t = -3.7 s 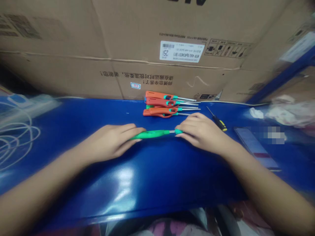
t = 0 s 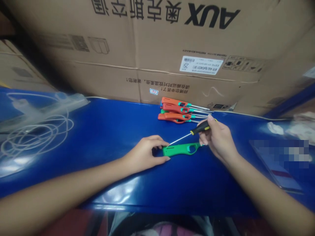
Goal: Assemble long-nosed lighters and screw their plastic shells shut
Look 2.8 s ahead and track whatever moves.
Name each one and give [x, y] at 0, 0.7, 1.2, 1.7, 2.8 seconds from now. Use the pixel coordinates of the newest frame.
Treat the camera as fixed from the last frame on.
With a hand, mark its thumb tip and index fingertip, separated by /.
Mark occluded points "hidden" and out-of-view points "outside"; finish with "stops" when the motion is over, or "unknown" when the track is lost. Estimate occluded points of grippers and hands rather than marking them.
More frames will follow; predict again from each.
black and yellow screwdriver: [194, 132] [191, 136] [190, 137] [196, 143] [195, 130]
left hand: [170, 159]/[172, 147] [170, 153]/[172, 152] [170, 153]/[171, 153] [168, 156]/[168, 156] [171, 158]/[174, 148]
right hand: [207, 115]/[200, 126] [203, 119]/[197, 132] [202, 120]/[197, 131] [204, 139]/[198, 138] [192, 135]/[211, 111]

